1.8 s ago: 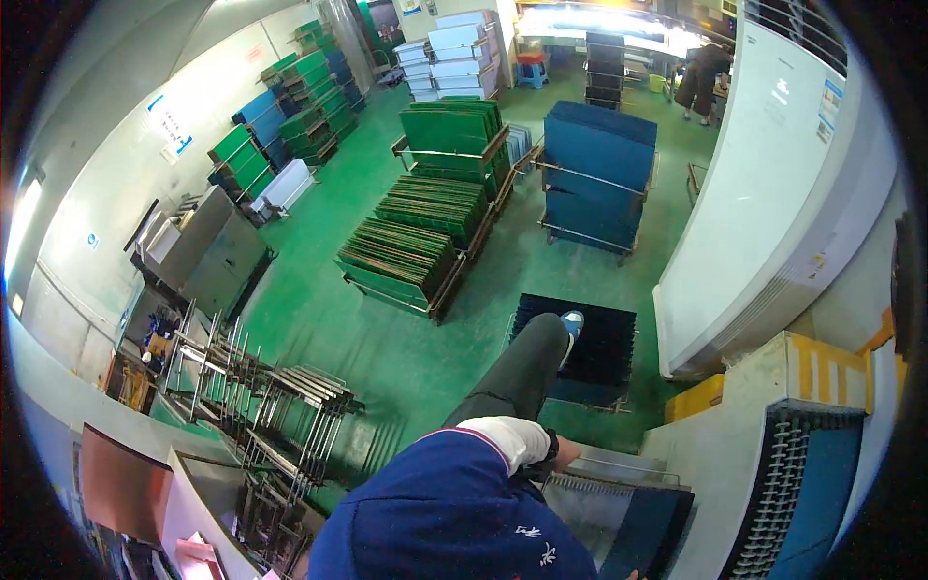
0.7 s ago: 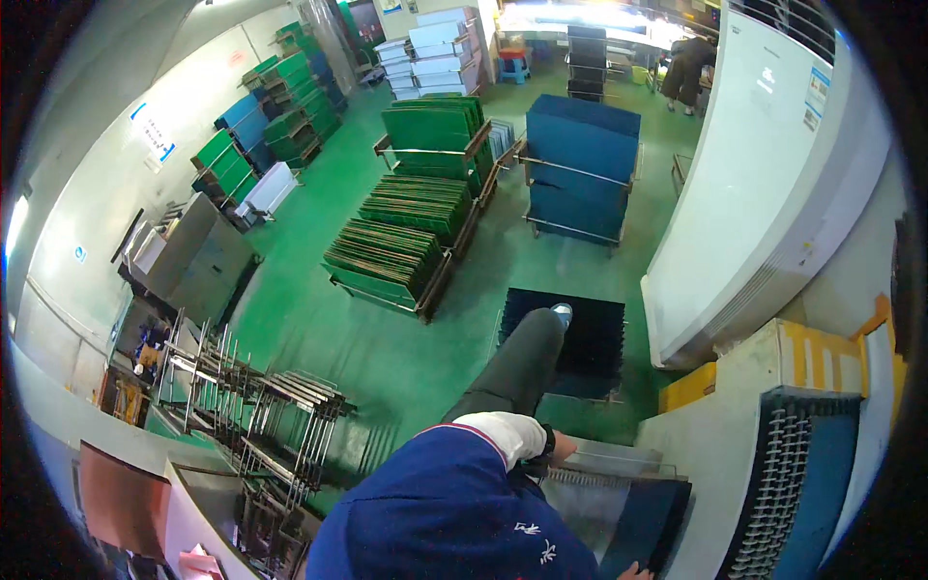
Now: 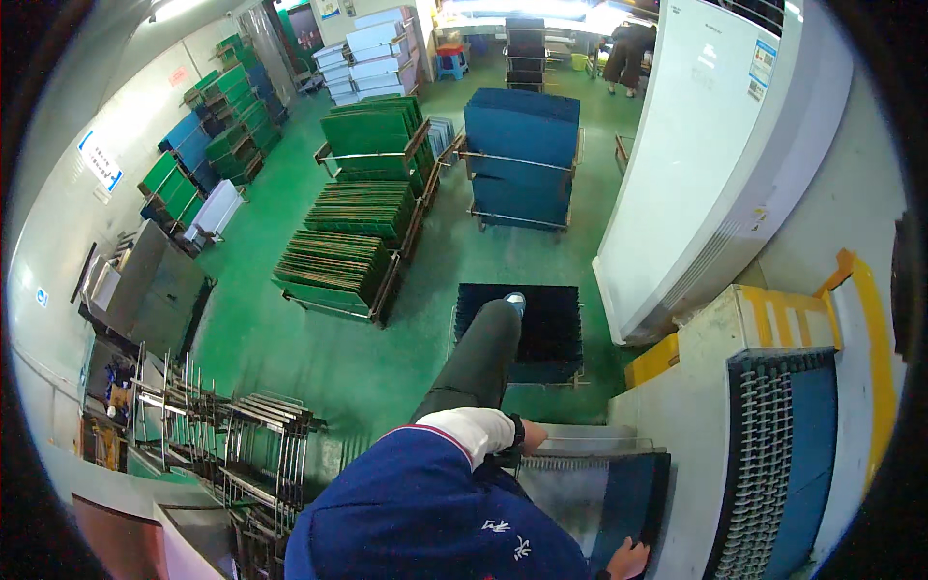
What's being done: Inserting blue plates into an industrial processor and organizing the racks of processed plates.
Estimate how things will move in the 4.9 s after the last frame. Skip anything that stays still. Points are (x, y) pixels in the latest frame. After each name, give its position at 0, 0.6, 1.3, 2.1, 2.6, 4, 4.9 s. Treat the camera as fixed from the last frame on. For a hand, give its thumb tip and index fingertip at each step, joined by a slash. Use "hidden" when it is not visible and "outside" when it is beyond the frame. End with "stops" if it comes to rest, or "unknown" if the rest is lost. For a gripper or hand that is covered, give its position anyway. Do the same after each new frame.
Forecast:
blue plate: (629, 510) (629, 510) (628, 516) (715, 504) (738, 484) (765, 449) (770, 448)
left hand: (526, 453)/(536, 442) (529, 452)/(537, 444) (528, 453)/(534, 444) (588, 469)/(600, 453) (656, 422)/(669, 423) (701, 387)/(701, 391) (712, 388)/(711, 394)
right hand: (630, 538)/(640, 547) (623, 544)/(638, 547) (633, 546)/(641, 552) (707, 560)/(706, 555) (746, 530)/(741, 526) outside (707, 574)/(726, 575)

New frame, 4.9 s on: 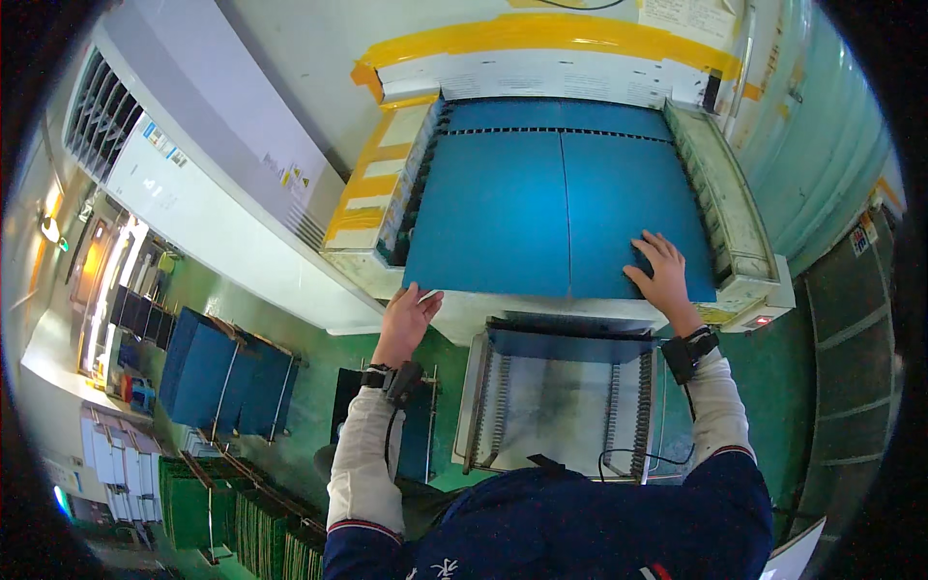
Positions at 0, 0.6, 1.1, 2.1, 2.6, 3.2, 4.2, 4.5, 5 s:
blue plate: (490, 212) (467, 201) stops
blue plate: (635, 216) (633, 207) (593, 170) stops
left hand: (413, 285)/(421, 284) (406, 338)/(417, 332) (424, 430)/(431, 430) (470, 434)/(474, 436) (475, 432)/(479, 430) stops
right hand: (631, 270)/(640, 242) (632, 262)/(640, 234) (612, 276)/(614, 257) (581, 343)/(585, 336) (588, 333)/(593, 321) (596, 332)/(608, 323) (593, 325)/(604, 316) (596, 319)/(608, 311) (602, 311)/(611, 303)

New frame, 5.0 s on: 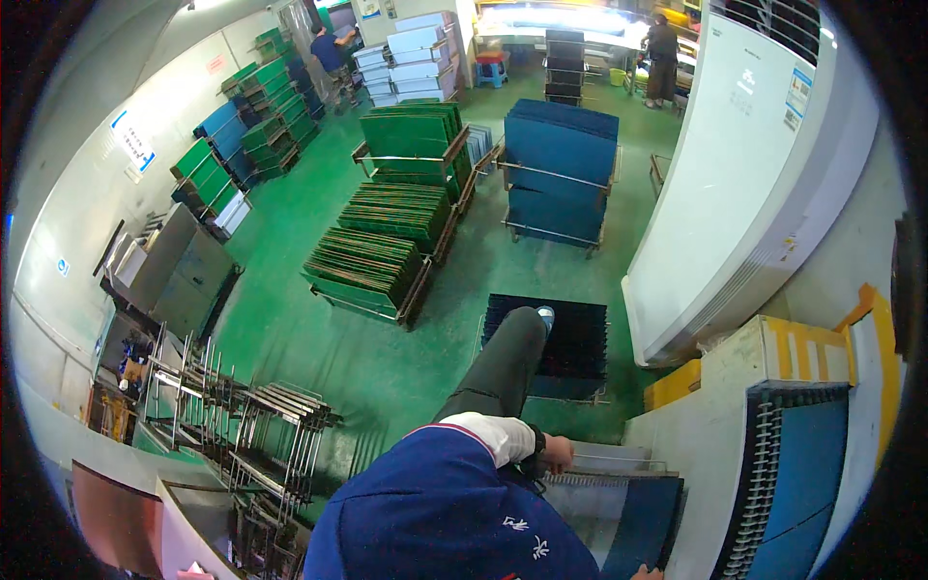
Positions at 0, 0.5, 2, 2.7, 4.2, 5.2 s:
blue plate: (641, 531) (641, 531) (641, 531) (669, 534) (714, 522) (732, 488)
left hand: (567, 467)/(566, 467) (568, 464)/(571, 465) (586, 472)/(579, 472) (589, 496)/(584, 498) (648, 466)/(656, 471) (684, 445)/(687, 451)
right hand: (649, 565)/(652, 572) (648, 567)/(650, 577) outside outside outside outside

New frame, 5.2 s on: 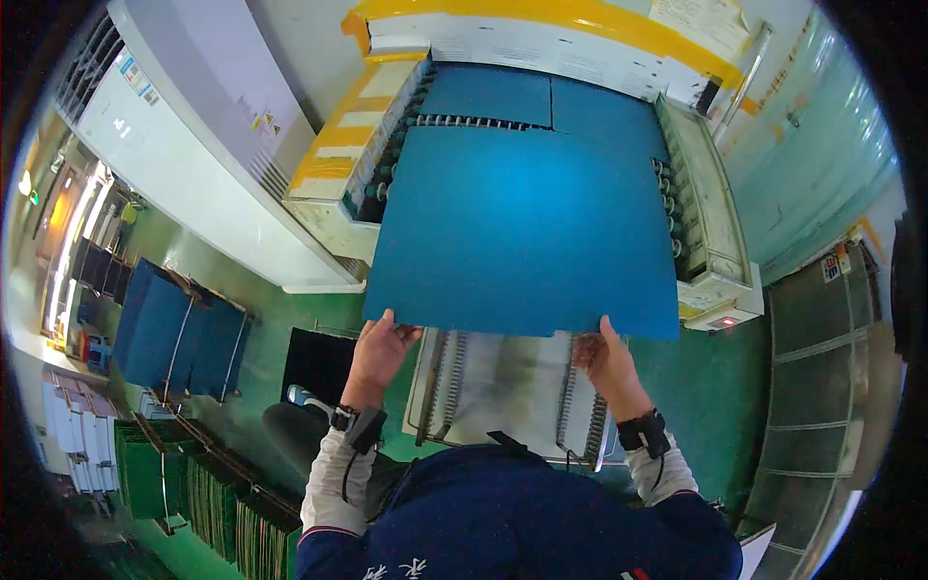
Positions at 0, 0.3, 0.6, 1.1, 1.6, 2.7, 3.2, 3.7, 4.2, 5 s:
blue plate: (471, 229) (468, 224) (463, 215) (466, 202) (464, 196) (465, 182) (464, 172) stops
blue plate: (612, 235) (617, 230) (619, 225) (618, 217) (615, 210) (615, 201) (618, 196) (597, 199) stops
slotted metal rack: (512, 387) (512, 387) (512, 387) (512, 387) (512, 387) (512, 387) (512, 387) (519, 379) (508, 394) (486, 399)
left hand: (388, 312)/(398, 306) (385, 310)/(393, 303) (384, 297)/(392, 290) (385, 275)/(391, 271) (381, 268)/(386, 268) (377, 256)/(386, 252) (385, 294)/(397, 286) (423, 412)/(414, 406) (429, 443)/(414, 437) (419, 453)/(401, 441)
right hand: (607, 319)/(588, 338) (622, 316)/(605, 326) (626, 312)/(613, 321) (625, 303)/(617, 313) (623, 297)/(614, 308) (621, 279)/(609, 289) (619, 276)/(604, 286) (569, 326)/(570, 319) (560, 326)/(567, 323) (552, 312)/(553, 310)

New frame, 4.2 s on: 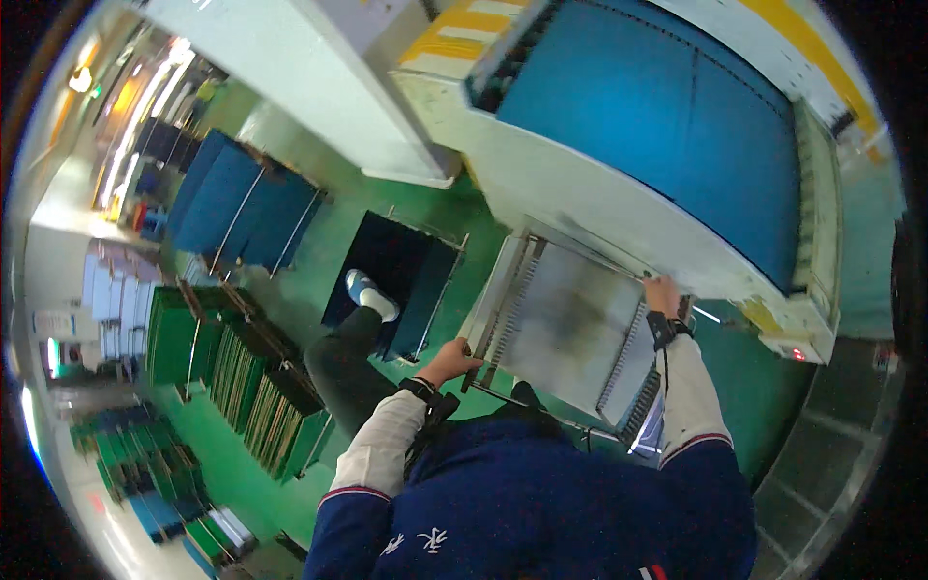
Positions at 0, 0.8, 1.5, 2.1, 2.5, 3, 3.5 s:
slotted metal rack: (576, 336) (551, 334) (556, 335) (555, 346) stops
left hand: (480, 364)/(465, 352) (467, 371)/(451, 354) (465, 370)/(450, 354) (463, 370)/(447, 354) (458, 371)/(441, 353) (458, 375)/(440, 359) (463, 371)/(449, 356)
right hand: (644, 284)/(652, 283) (639, 266)/(641, 264) (637, 269)/(640, 265) (640, 264)/(646, 261) (617, 287)/(617, 281) (569, 441)/(577, 458) (570, 429)/(581, 438)

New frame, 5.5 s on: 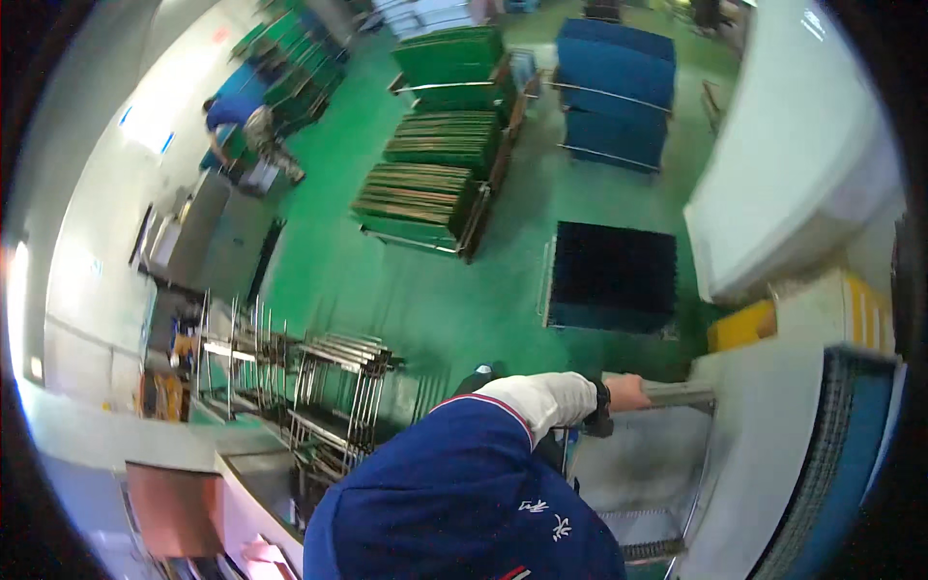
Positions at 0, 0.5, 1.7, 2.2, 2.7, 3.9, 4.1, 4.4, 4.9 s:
slotted metal rack: (641, 471) (562, 357) (313, 225) (294, 240) (300, 255) (310, 241) stops
left hand: (644, 404)/(636, 394) (481, 318)/(481, 329) (285, 285)/(290, 289) (284, 302)/(291, 305) (290, 310)/(294, 314) (314, 285)/(317, 290) (321, 280)/(324, 283) (350, 237)/(354, 243) (389, 209)/(392, 213)
right hand: (626, 537)/(621, 553) (634, 435)/(641, 447) (353, 169)/(363, 162) (312, 195)/(320, 186) (321, 217)/(329, 210) (334, 235)/(339, 238) (382, 230)/(388, 233) (493, 328)/(492, 333) (436, 359)/(433, 365)

